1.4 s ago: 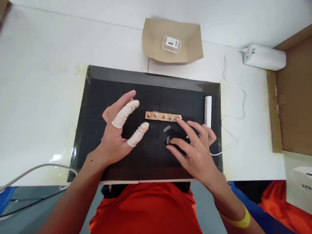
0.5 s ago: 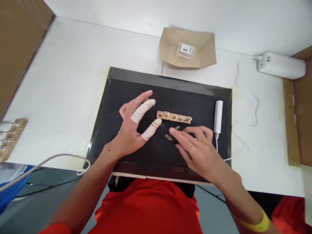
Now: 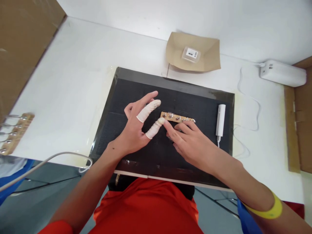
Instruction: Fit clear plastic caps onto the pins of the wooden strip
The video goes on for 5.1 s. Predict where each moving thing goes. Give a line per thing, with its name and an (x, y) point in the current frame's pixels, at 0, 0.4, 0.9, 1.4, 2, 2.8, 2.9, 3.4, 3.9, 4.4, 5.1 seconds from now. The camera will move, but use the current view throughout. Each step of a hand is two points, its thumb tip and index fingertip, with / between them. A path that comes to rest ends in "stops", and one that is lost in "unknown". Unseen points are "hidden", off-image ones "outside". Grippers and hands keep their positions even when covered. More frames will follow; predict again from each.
clear plastic cap: (181, 133) (190, 129) (202, 124) (194, 120) stops
clear plastic cap: (179, 130) (179, 130) (179, 130) (179, 130) (179, 130) (179, 130) (179, 130) (180, 137) (181, 119) (179, 117) (180, 116)
left hand: (160, 120)/(164, 101) (155, 115)/(155, 95) (153, 114)/(155, 94) (154, 116)/(157, 95) (155, 116)/(158, 95) (153, 113)/(156, 96) stops
right hand: (180, 140)/(165, 120) (177, 138)/(165, 117) (203, 128)/(238, 89) (198, 121)/(212, 85) (206, 123)/(220, 87) (177, 133)/(202, 119) (177, 132)/(201, 119) (178, 140)/(210, 122) (182, 120)/(212, 86) (180, 122)/(202, 88) (186, 122)/(206, 83)

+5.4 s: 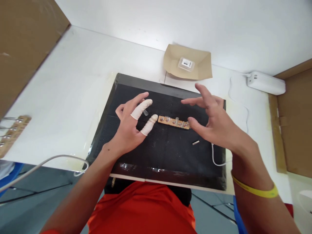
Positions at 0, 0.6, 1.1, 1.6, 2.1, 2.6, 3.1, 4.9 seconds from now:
clear plastic cap: (168, 118) (168, 118) (168, 118) (169, 119) (168, 119) (168, 114) (168, 114) (164, 107)
left hand: (153, 117)/(154, 102) (165, 135)/(175, 115) (166, 131)/(172, 120) (165, 125)/(166, 119) (164, 127)/(163, 118) (164, 134)/(169, 114) (164, 131)/(166, 115) (157, 107)/(159, 109)
right hand: (190, 120)/(193, 83) (211, 128)/(217, 107) (207, 127)/(213, 107) (206, 127)/(212, 109) (206, 128)/(210, 110) (206, 128)/(209, 110) (205, 129)/(209, 112) (207, 128)/(209, 113)

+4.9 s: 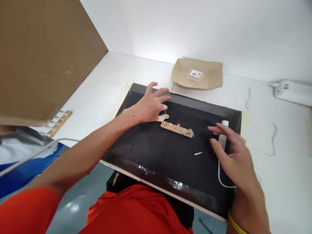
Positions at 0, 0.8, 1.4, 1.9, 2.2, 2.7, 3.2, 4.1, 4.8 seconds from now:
clear plastic cap: (165, 112) (164, 110) (157, 111) (157, 110) (158, 112) (170, 125) (171, 125) (170, 126) (169, 128)
left hand: (162, 112)/(165, 114) (162, 112)/(168, 108) (156, 115)/(156, 109) (160, 113)/(157, 109) (160, 112)/(157, 112) (167, 127)/(168, 125) (168, 129)/(171, 123) (172, 129)/(167, 126) (171, 133)/(166, 125)
right hand: (211, 138)/(214, 123) (214, 137)/(217, 123) (214, 138)/(215, 125) (213, 138)/(213, 126) (213, 138)/(214, 126) (213, 138)/(214, 126) (211, 138)/(211, 127) stops

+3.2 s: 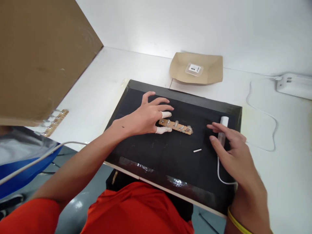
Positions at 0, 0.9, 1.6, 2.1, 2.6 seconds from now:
left hand: (166, 126)/(169, 120) (170, 127)/(166, 123) (170, 130)/(164, 123) (170, 131)/(164, 124) (167, 127)/(164, 129)

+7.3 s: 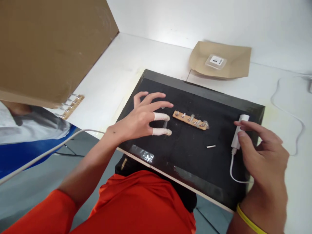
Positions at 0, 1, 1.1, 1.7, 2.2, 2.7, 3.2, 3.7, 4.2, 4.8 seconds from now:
clear plastic cap: (165, 124) (185, 113) (184, 113) (182, 113) (181, 115) (185, 108) (183, 114) stops
left hand: (169, 130)/(166, 123) (184, 120)/(185, 112) (184, 121)/(186, 111) (181, 127)/(185, 108) (180, 124)/(181, 113) (181, 119)/(184, 111) (180, 113)/(185, 116) (184, 115)/(185, 117) (183, 113)/(183, 114) (185, 113)/(182, 115)

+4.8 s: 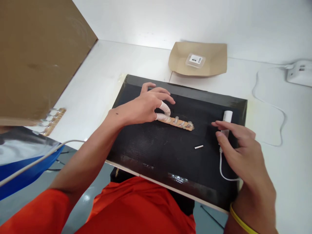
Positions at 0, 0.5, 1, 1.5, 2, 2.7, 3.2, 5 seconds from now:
left hand: (168, 116)/(166, 119) (166, 118)/(170, 120) (166, 124)/(168, 119) (168, 122)/(172, 115) (168, 122)/(177, 110) (167, 124)/(175, 111) (167, 123)/(171, 115) (55, 176)/(117, 118)
right hand: (217, 132)/(214, 123) (217, 132)/(214, 124) (217, 132)/(213, 123) (217, 132)/(213, 123) (217, 132)/(213, 123) (216, 132)/(213, 124) (217, 132)/(214, 124) outside/(153, 188)

